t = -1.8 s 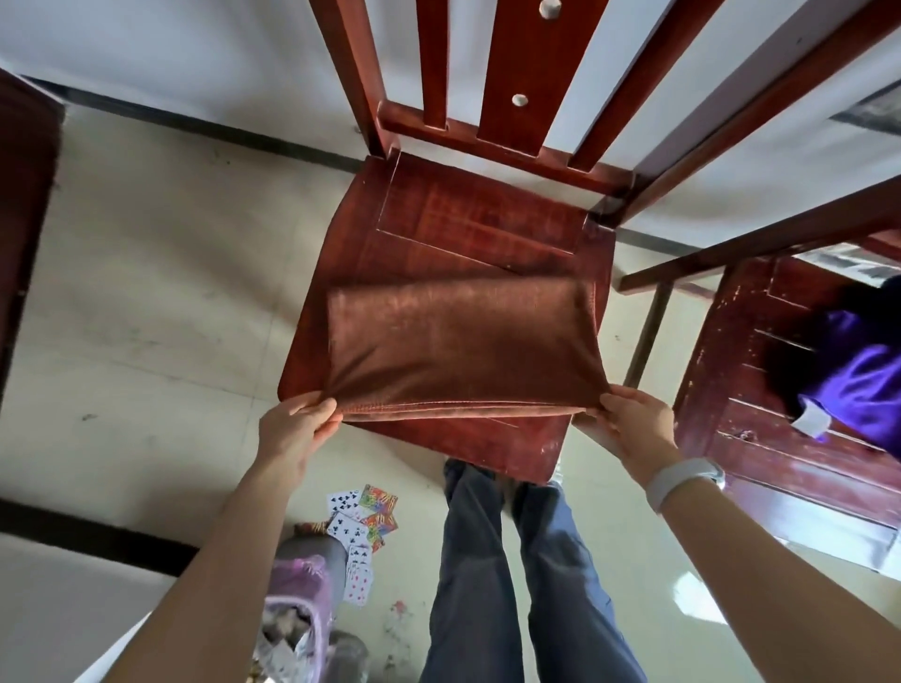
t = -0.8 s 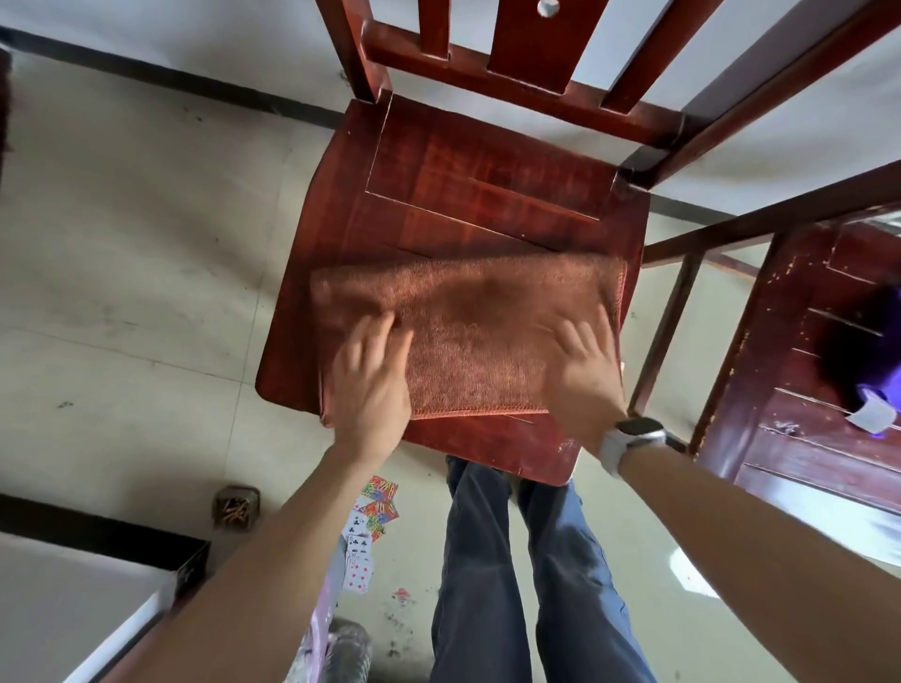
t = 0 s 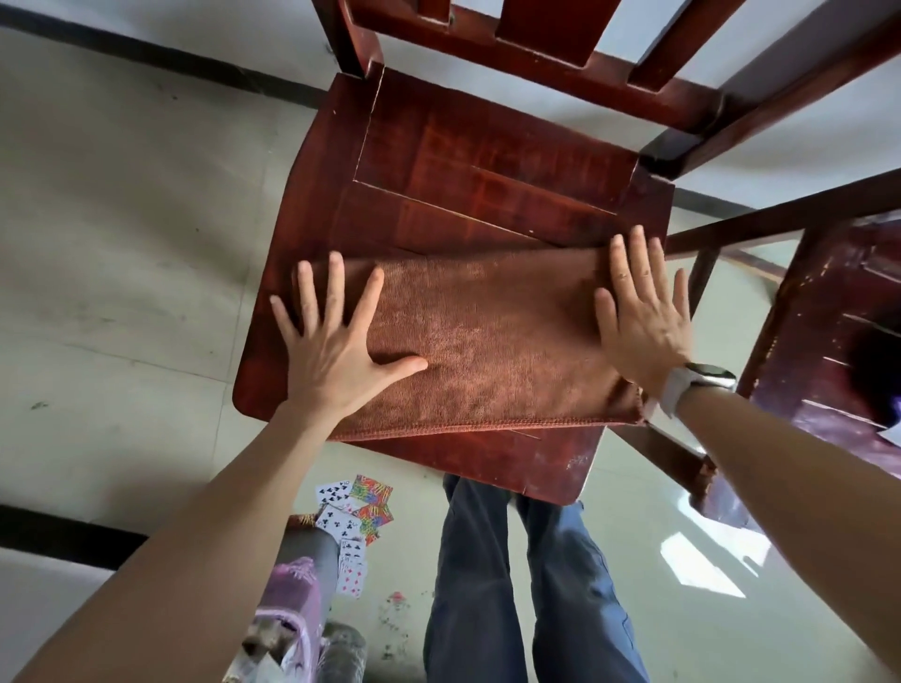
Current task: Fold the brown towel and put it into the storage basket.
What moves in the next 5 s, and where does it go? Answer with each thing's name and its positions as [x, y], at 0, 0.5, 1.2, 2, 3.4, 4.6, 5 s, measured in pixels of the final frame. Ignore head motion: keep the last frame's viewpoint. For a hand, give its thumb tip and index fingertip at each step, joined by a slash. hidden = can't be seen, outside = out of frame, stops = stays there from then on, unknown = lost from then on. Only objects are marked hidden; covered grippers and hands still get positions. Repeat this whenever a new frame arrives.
brown towel: [476, 342] [470, 342] [445, 348] [384, 367] [391, 340] [429, 379] outside
left hand: [427, 360]/[375, 267] [470, 403]/[442, 329] [410, 362]/[412, 349] [334, 408]/[344, 413] [376, 385]/[334, 340] [347, 341]/[336, 334] [869, 599]/[796, 476]
right hand: [599, 288]/[617, 237] [627, 331]/[641, 336] [537, 339]/[548, 342] [358, 279]/[361, 265] [424, 417]/[409, 367] [517, 350]/[528, 321] outside

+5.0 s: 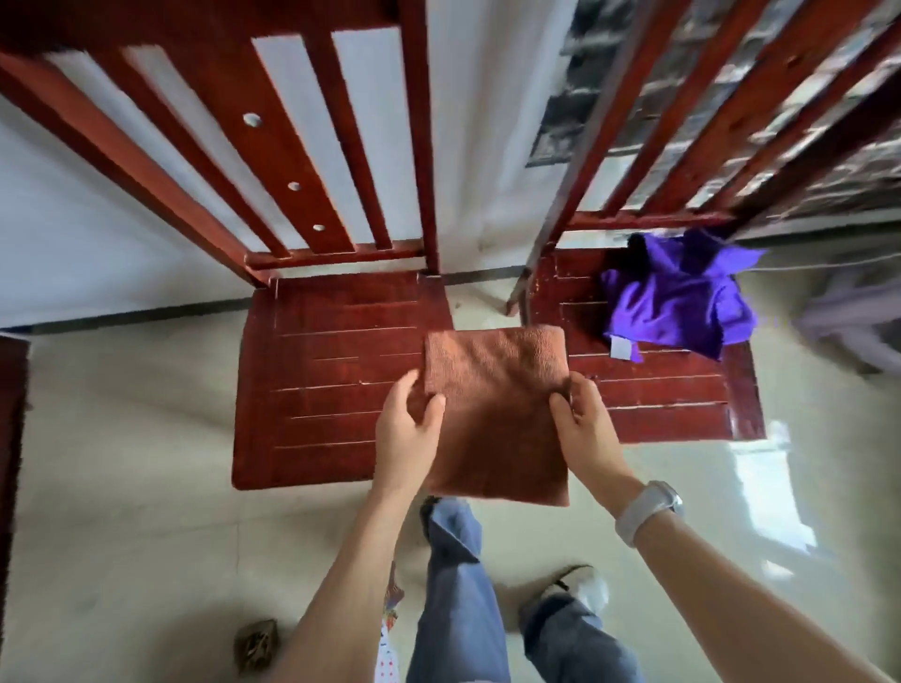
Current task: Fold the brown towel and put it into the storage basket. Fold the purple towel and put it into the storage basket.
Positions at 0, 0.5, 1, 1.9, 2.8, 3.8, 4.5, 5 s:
brown towel: [496, 414] outside outside outside outside outside hidden hidden
left hand: [439, 392]/[417, 366] outside outside outside outside outside outside [897, 426]/[857, 402]
right hand: [551, 394]/[558, 371] outside outside outside outside outside outside outside

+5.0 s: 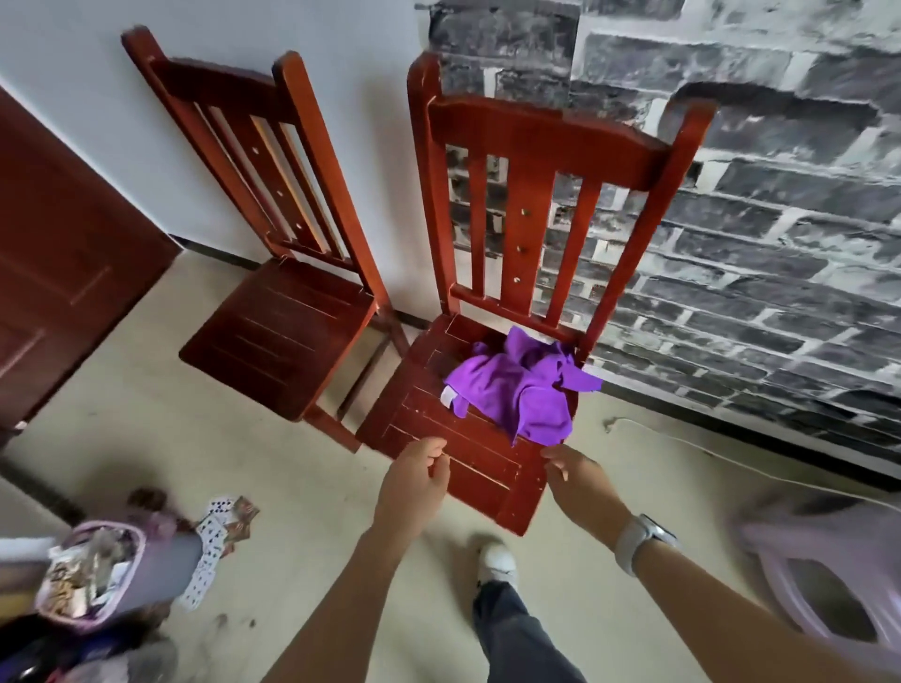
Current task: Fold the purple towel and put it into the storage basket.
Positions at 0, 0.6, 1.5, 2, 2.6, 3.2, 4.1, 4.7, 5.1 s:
purple towel: [521, 384] [521, 384] [512, 378] [627, 277] [699, 222] [695, 262] [729, 279] [623, 230] [596, 293]
left hand: [441, 453]/[444, 436] [466, 384]/[466, 353] [490, 284]/[493, 290] [635, 129]/[622, 103] outside [646, 233]/[646, 235] [698, 219]/[707, 194] [673, 83]/[609, 94] [555, 212]/[571, 204]
right hand: [551, 469]/[537, 455] [507, 393]/[524, 364] [565, 349]/[561, 365] [743, 273]/[770, 265] [863, 86]/[842, 93] [856, 45]/[839, 82] [796, 88]/[811, 113] outside [886, 244]/[827, 222]

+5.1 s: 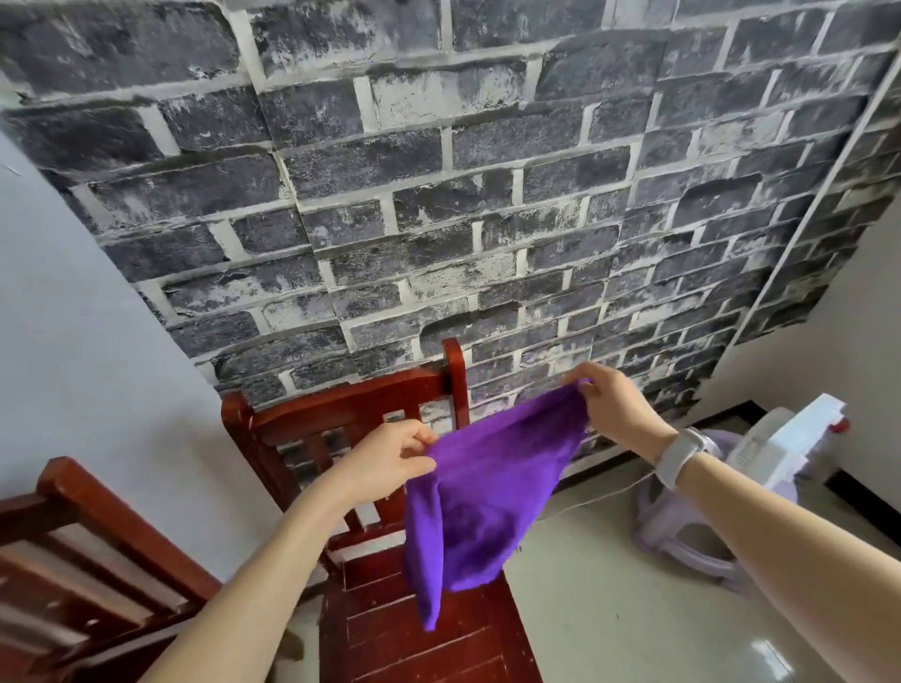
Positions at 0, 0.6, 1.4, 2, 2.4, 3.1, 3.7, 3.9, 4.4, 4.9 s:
purple towel: [481, 486] [440, 588] [472, 550] [444, 576] [441, 637] [445, 633] outside outside [430, 638] [437, 638]
left hand: [434, 463]/[443, 454] [452, 511]/[439, 488] [479, 545]/[486, 540] [375, 552]/[349, 550] [362, 640]/[356, 634] [328, 668]/[326, 649] outside [319, 645]/[318, 644] [352, 669]/[346, 664] outside
right hand: [589, 387]/[560, 387] [495, 524]/[483, 517] [528, 458]/[509, 441] [573, 559]/[550, 540] [578, 589]/[561, 565] [571, 573]/[550, 565] [546, 647]/[560, 670] [508, 578]/[516, 593] [522, 631]/[523, 619] outside

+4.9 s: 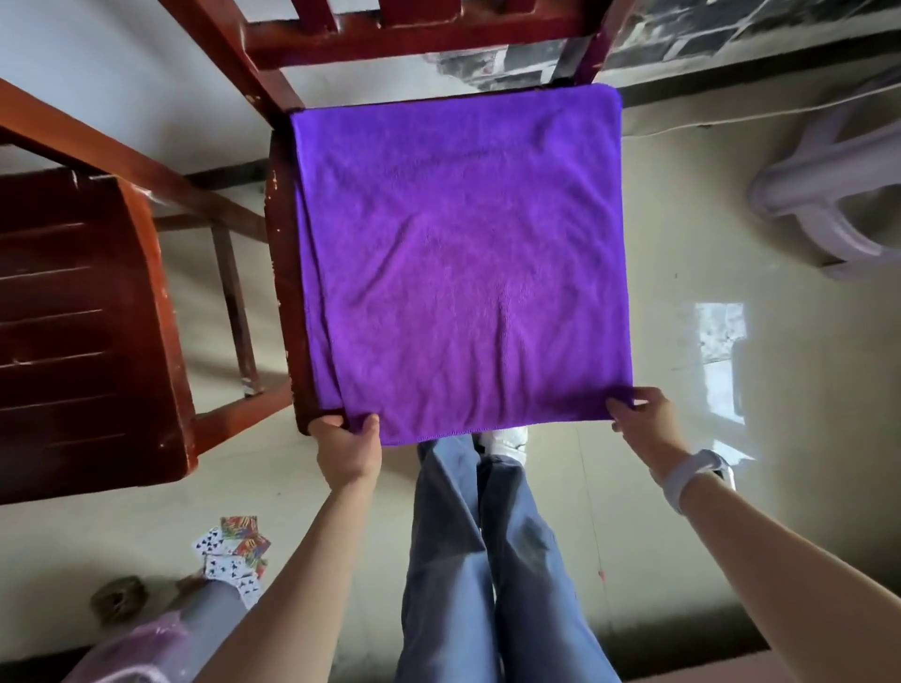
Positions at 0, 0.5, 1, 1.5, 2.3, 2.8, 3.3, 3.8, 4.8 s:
purple towel: [467, 268] [465, 262] [463, 253] [463, 254] [465, 251] [466, 249] [513, 209] [662, 529] [508, 483]
left hand: [370, 415]/[347, 422] [269, 301]/[286, 284] [326, 377]/[321, 384] [333, 378]/[337, 379] [317, 395]/[311, 392] [303, 391]/[282, 375] [196, 316]/[193, 259] unknown
right hand: [608, 401]/[616, 395] [698, 257]/[703, 262] [600, 382]/[599, 384] [588, 371]/[591, 376] [617, 375]/[615, 379] [647, 364]/[656, 352] [829, 270]/[817, 233] outside outside

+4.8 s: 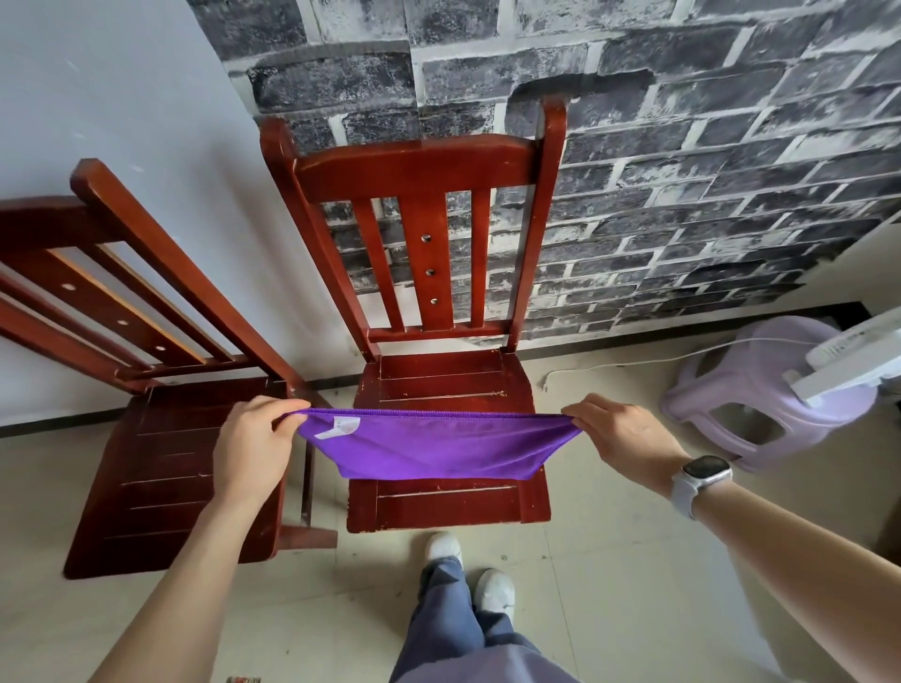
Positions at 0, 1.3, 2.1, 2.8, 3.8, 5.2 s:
purple towel: [439, 444] [439, 420] [445, 436] [448, 453] [450, 463] [450, 464]
left hand: [292, 412]/[298, 399] [354, 358]/[355, 353] [359, 437]/[360, 436] [360, 488]/[358, 496] [379, 505]/[372, 512] [439, 491]/[423, 465]
right hand: [579, 420]/[566, 410] [536, 351]/[532, 352] [540, 440]/[534, 436] [541, 486]/[540, 486] [530, 495]/[531, 496] [538, 458]/[546, 458]

